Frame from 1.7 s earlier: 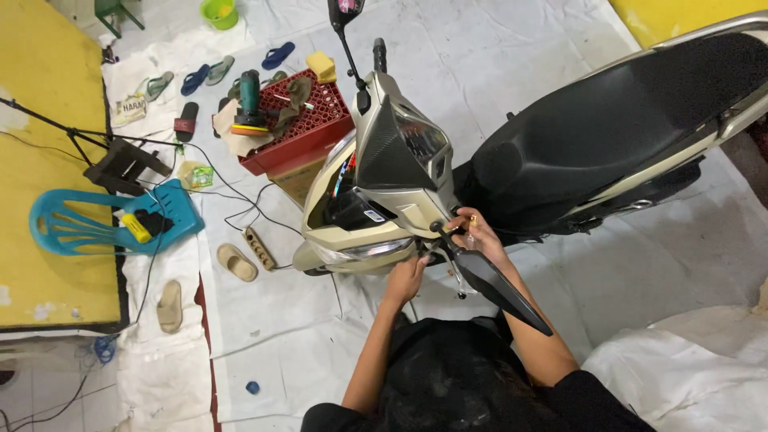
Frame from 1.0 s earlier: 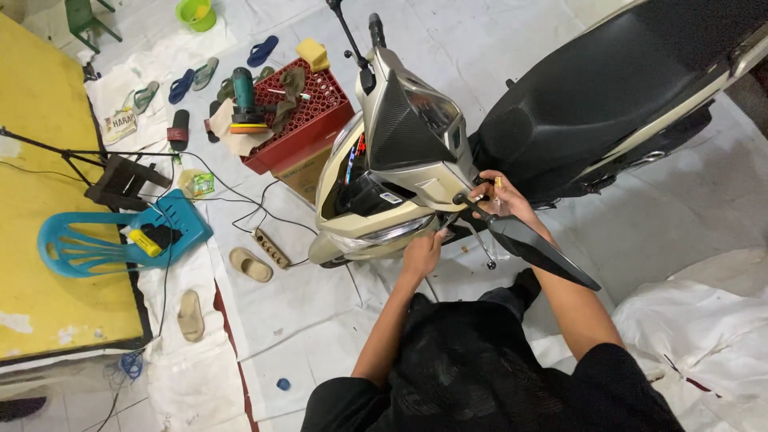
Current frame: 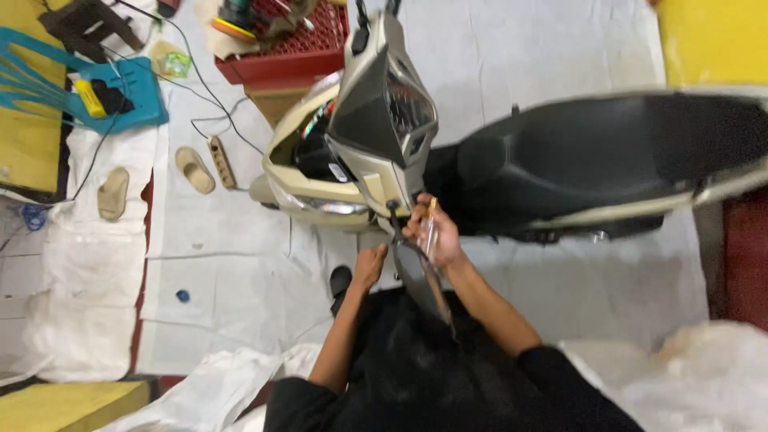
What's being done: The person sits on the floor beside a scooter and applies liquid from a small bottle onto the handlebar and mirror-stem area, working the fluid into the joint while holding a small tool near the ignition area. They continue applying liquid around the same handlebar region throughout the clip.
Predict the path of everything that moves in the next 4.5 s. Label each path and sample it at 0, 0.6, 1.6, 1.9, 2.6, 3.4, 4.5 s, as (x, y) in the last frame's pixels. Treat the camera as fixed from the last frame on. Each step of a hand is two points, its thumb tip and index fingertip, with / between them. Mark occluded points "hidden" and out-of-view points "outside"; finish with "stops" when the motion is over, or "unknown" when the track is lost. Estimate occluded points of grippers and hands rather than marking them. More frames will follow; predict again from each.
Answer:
small gray brush-like tool: (388, 245) (393, 244) (392, 260) (392, 268) (393, 278) (388, 275) (387, 261)
left hand: (386, 244)/(376, 262) (390, 244)/(385, 258) (382, 261)/(378, 269) (386, 270)/(378, 278) (388, 281)/(384, 284) (380, 276)/(377, 276) (377, 266)/(378, 269)
right hand: (434, 208)/(421, 198) (436, 214)/(420, 204) (445, 225)/(436, 206) (444, 225)/(437, 203) (437, 224)/(430, 205) (430, 218)/(422, 200) (430, 218)/(421, 202)

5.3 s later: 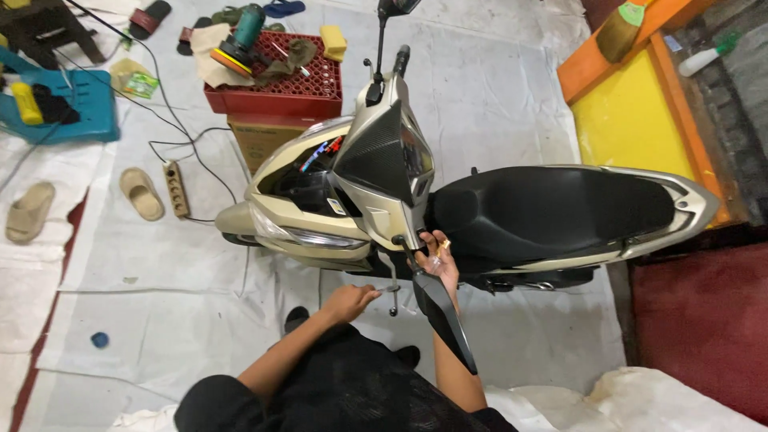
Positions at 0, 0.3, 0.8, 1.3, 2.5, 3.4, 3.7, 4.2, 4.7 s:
small gray brush-like tool: (386, 290) (383, 275) (384, 281) (380, 268) (388, 280) (381, 269) (381, 268) (384, 280) (381, 268)
left hand: (378, 292)/(372, 297) (376, 281)/(376, 286) (378, 283)/(370, 287) (373, 274)/(365, 278) (378, 285)/(375, 289) (374, 272)/(360, 277) (374, 272)/(365, 279) (379, 282)/(370, 286) (374, 271)/(362, 273)

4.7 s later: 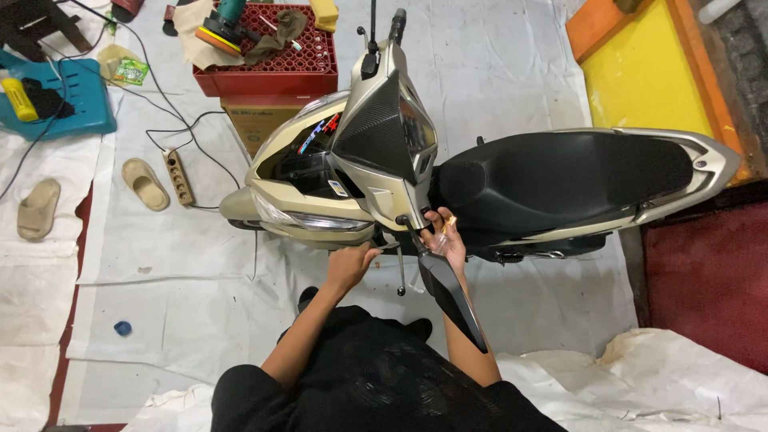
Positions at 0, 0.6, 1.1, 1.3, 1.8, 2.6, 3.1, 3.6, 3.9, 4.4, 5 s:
left hand: (379, 251)/(367, 253) (381, 259)/(372, 265) (371, 247)/(366, 249) (382, 260)/(374, 266) (380, 256)/(371, 264) (379, 255)/(367, 261) (373, 248)/(364, 252) (384, 265)/(377, 267) (378, 260)/(373, 261) (384, 264)/(376, 268) (378, 260)/(376, 260)

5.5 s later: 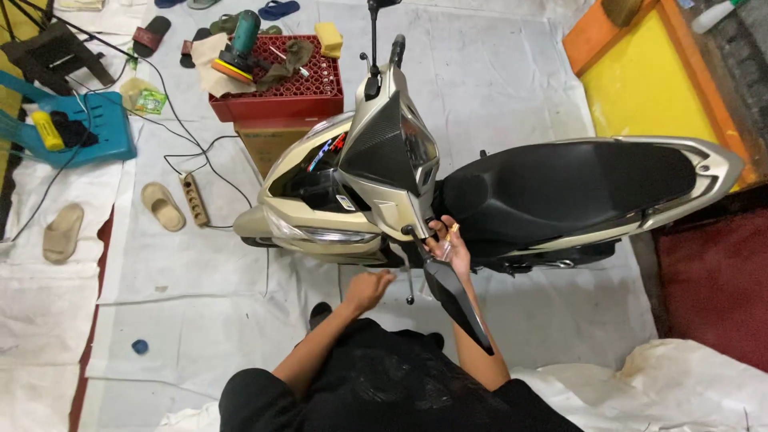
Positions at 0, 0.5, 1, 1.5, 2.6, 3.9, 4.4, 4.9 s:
small gray brush-like tool: (400, 271) (401, 276) (390, 254) (403, 273) (397, 269) (396, 269) (398, 270) (404, 284)
left hand: (392, 276)/(389, 275) (395, 278)/(391, 280) (384, 261)/(379, 268) (397, 278)/(390, 282) (388, 275)/(379, 282) (392, 273)/(387, 282) (391, 274)/(385, 284) (397, 287)/(389, 290)
right hand: (454, 232)/(445, 216) (455, 233)/(446, 218) (457, 233)/(448, 220) (458, 234)/(448, 219) (459, 238)/(449, 223) (443, 238)/(432, 227) (445, 244)/(436, 231) (448, 244)/(440, 231)

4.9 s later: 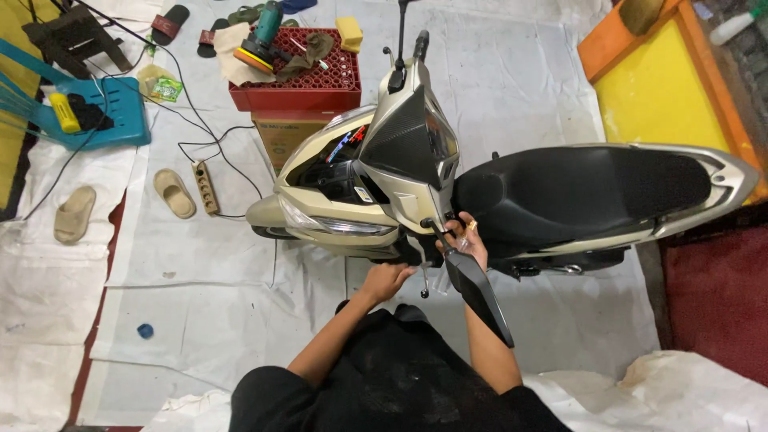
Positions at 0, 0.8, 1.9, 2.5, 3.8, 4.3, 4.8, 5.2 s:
small clear bottle with gold nozzle: (462, 242) (469, 239) (461, 239) (466, 227) (460, 223) (466, 222) stops
small gray brush-like tool: (420, 268) (419, 267) (411, 260) (414, 258) (408, 245) (414, 246) (421, 243) (418, 241)
left hand: (414, 270)/(404, 274) (413, 270)/(408, 271) (405, 265)/(397, 273) (409, 263)/(400, 266) (403, 249)/(396, 257) (408, 252)/(398, 257) stops
right hand: (470, 228)/(462, 214) (479, 226)/(467, 211) (469, 224)/(458, 212) (470, 208)/(457, 203) (462, 203)/(448, 199) (471, 205)/(457, 197) (478, 204)/(466, 195) (484, 203)/(472, 194)

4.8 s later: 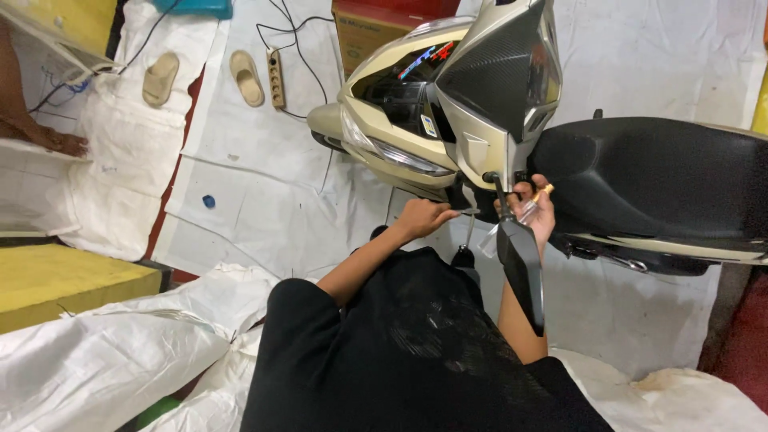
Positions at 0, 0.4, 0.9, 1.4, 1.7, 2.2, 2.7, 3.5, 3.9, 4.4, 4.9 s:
small clear bottle with gold nozzle: (526, 210) (528, 213) (522, 213) (516, 218) (520, 219) (518, 219) (517, 213) (504, 227) (500, 231) (507, 229) (497, 233)
small gray brush-like tool: (466, 211) (464, 208) (465, 216) (461, 212) (460, 223) (455, 203) (451, 198) (440, 239) (444, 237) (445, 222) (434, 223)
left hand: (456, 213)/(443, 215) (453, 212)/(438, 213) (456, 219)/(447, 219) (450, 216)/(446, 218) (449, 222)/(442, 222) (451, 208)/(444, 209) (449, 202)/(435, 200) (436, 235)/(429, 227) (436, 234)/(424, 233) (437, 227)/(423, 225) (430, 226)/(420, 226)
right hand: (547, 193)/(537, 178) (554, 193)/(544, 178) (554, 194)/(544, 181) (546, 201)/(538, 185) (548, 202)/(540, 186) (545, 204)/(534, 194) (540, 198)/(533, 183) (531, 206)/(522, 190) (524, 213)/(518, 195) (526, 208)/(518, 193) (519, 214)/(512, 200)

